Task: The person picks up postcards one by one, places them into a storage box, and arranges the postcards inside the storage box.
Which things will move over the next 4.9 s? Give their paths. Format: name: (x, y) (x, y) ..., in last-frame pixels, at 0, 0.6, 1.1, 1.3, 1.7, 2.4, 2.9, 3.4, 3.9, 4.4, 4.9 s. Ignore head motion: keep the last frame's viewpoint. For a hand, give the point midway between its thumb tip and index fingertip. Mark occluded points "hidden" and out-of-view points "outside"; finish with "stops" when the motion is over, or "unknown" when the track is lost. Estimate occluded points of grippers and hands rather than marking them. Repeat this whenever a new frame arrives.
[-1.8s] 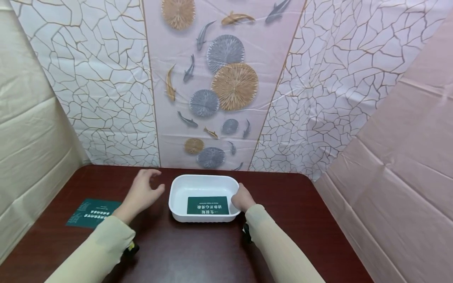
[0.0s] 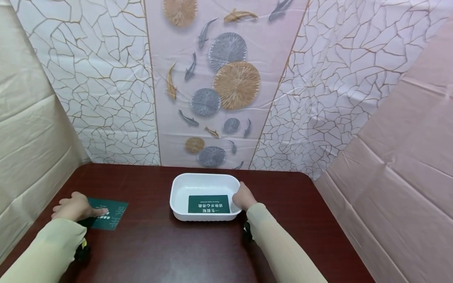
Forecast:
dark green postcard with white text: (100, 213) (100, 213) (100, 213) (101, 214) (111, 215) (128, 200) (146, 194) (165, 187) (180, 186) (188, 188) (200, 191)
left hand: (98, 202) (97, 202) (96, 203) (97, 205) (107, 204) (121, 185) (139, 178) (155, 173) (170, 173) (178, 174) (193, 179)

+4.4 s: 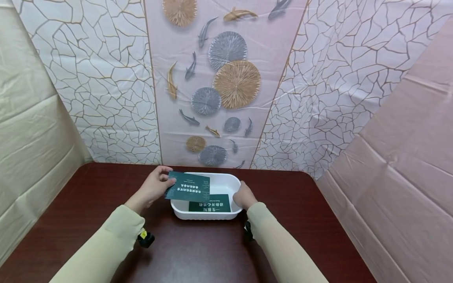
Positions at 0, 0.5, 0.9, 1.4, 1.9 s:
dark green postcard with white text: (188, 187) (200, 190) (205, 195) (208, 199) (212, 203)
left hand: (179, 174) (193, 178) (200, 184) (200, 191) (206, 196)

